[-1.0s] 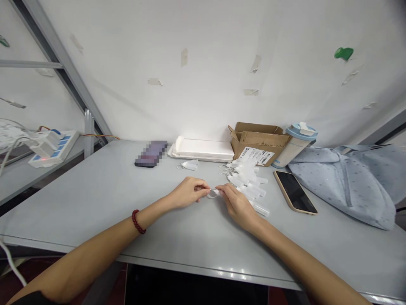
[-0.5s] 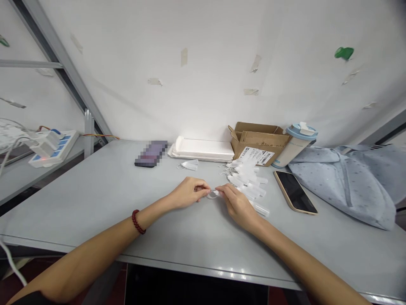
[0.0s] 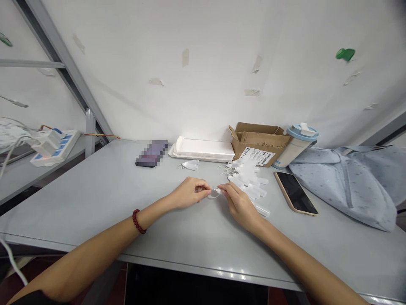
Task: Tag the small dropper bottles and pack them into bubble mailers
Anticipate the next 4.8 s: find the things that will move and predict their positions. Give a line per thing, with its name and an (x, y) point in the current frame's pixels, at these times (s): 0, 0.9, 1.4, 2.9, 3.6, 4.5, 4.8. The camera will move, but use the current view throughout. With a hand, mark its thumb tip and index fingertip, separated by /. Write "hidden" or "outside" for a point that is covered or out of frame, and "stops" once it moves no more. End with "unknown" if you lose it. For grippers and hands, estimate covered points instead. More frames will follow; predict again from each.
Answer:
small translucent dropper bottle: (220, 191) (219, 195) (216, 202) (217, 199) (196, 173) stops
left hand: (211, 192)/(210, 196) (211, 194)/(212, 198) (210, 201)/(211, 209) (212, 199)/(212, 206) (185, 173)/(181, 180) (206, 193)/(203, 200) (207, 193)/(204, 200)
right hand: (225, 192)/(216, 189) (224, 196)/(214, 193) (222, 202)/(214, 204) (221, 199)/(214, 200) (232, 195)/(238, 194) (235, 194)/(236, 194) (230, 195)/(232, 193)

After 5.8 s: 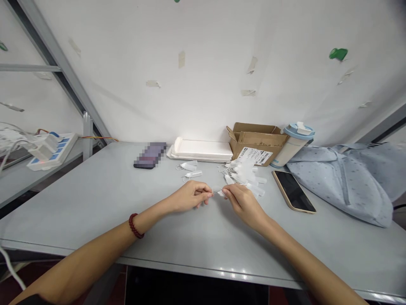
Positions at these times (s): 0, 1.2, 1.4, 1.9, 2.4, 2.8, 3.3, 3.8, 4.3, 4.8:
right hand: (226, 189)/(223, 198) (224, 191)/(222, 199) (224, 191)/(222, 199) (224, 192)/(221, 199) (224, 191)/(222, 199) (225, 191)/(223, 199) (222, 194)/(221, 201) (221, 196)/(218, 202) stops

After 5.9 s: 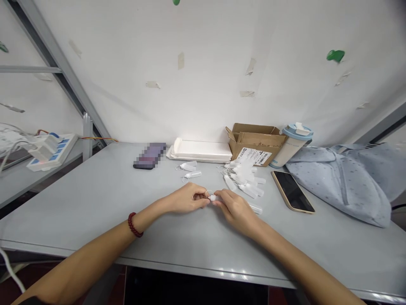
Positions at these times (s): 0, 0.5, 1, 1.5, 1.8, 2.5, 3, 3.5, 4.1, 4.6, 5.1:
small translucent dropper bottle: (192, 175) (192, 175) (186, 168) hidden hidden hidden hidden hidden (185, 169) stops
small translucent dropper bottle: (214, 198) (201, 179) (186, 170) (188, 172) (192, 176) (187, 174) (191, 174) (188, 174) (185, 174) stops
small translucent dropper bottle: hidden hidden hidden hidden hidden (230, 181) (230, 179) (224, 180) (218, 183) (216, 186) (216, 186)
left hand: (210, 201)/(207, 209) (194, 181)/(187, 189) (180, 172)/(174, 176) (186, 177)/(180, 165) (186, 175)/(189, 172) (184, 176)/(182, 173) (194, 178)/(192, 175) (200, 183)/(202, 176) (205, 185)/(206, 192) (207, 185)/(209, 190) (207, 185)/(209, 190)
right hand: (215, 202)/(213, 198) (222, 194)/(220, 188) (228, 190)/(226, 192) (227, 191)/(228, 195) (227, 191)/(227, 195) (229, 189)/(229, 192) (227, 191)/(225, 185) (227, 188)/(221, 188) (230, 188)/(226, 190) (229, 190)/(223, 194) (230, 190)/(224, 194)

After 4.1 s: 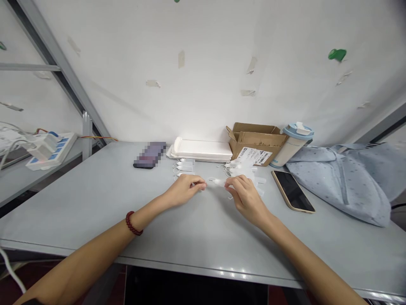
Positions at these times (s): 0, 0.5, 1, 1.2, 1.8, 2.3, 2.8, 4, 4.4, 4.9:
small translucent dropper bottle: (219, 182) (217, 185) (217, 185) (217, 185) (216, 191) (214, 195) (213, 193) (188, 182) stops
small translucent dropper bottle: hidden hidden hidden hidden hidden (255, 207) (255, 207) (255, 207) (250, 207) (226, 200)
left hand: (205, 185)/(206, 191) (208, 184)/(209, 189) (208, 185)/(210, 190) (208, 185)/(209, 191) (207, 191)/(209, 198) (206, 194)/(207, 204) (206, 198)/(211, 192) (176, 184)/(169, 188) (174, 182)/(166, 183) (178, 181)/(174, 182)
right hand: (231, 187)/(226, 190) (230, 190)/(224, 193) (231, 189)/(225, 193) (231, 189)/(225, 194) (230, 194)/(223, 199) (228, 200)/(218, 204) (228, 196)/(219, 200) (242, 195)/(246, 194) (252, 209)/(249, 205) (231, 203)/(228, 202)

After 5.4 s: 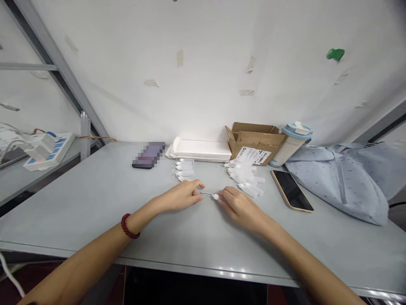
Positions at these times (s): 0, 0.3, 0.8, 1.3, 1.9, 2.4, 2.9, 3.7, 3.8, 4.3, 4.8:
left hand: (204, 196)/(206, 191) (204, 194)/(201, 201) (206, 192)/(204, 201) (208, 195)/(210, 201) (208, 196)/(210, 203) (208, 195)/(209, 202) (208, 196)/(210, 203) (205, 201)/(204, 213) (205, 203)/(202, 214) (205, 205)/(201, 216) (210, 201)/(211, 201)
right hand: (221, 200)/(217, 198) (224, 193)/(217, 192) (226, 192)/(218, 192) (223, 194)/(215, 194) (224, 194)/(216, 195) (226, 193)/(217, 194) (225, 194)/(216, 194) (222, 200)/(213, 199) (222, 201)/(213, 202) (219, 204)/(210, 204) (223, 194)/(217, 196)

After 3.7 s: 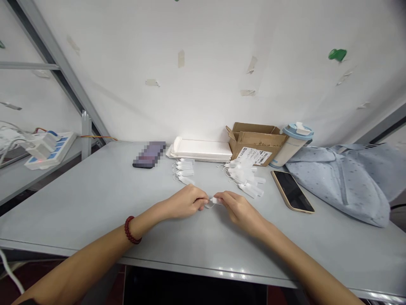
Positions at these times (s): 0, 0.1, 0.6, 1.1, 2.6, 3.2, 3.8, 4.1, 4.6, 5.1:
small translucent dropper bottle: (216, 200) (214, 201) (213, 204) (218, 196) (195, 170) (184, 165) stops
small translucent dropper bottle: hidden hidden hidden hidden hidden (235, 173) (232, 171) (229, 172) (218, 179) (206, 183)
left hand: (206, 202)/(204, 213) (205, 203)/(202, 214) (205, 205)/(201, 216) (210, 201)/(211, 201) (186, 169)/(184, 174) (174, 164)/(173, 166) (178, 166)/(177, 168) (194, 174)/(195, 175) (208, 187)/(210, 180) (207, 192)/(208, 190)
right hand: (222, 200)/(213, 199) (222, 201)/(213, 202) (219, 205)/(210, 205) (224, 194)/(217, 196) (227, 190)/(224, 185) (239, 181)/(236, 175) (236, 181)/(232, 176) (237, 180)/(231, 176) (231, 187)/(227, 183) (222, 198)/(207, 187)

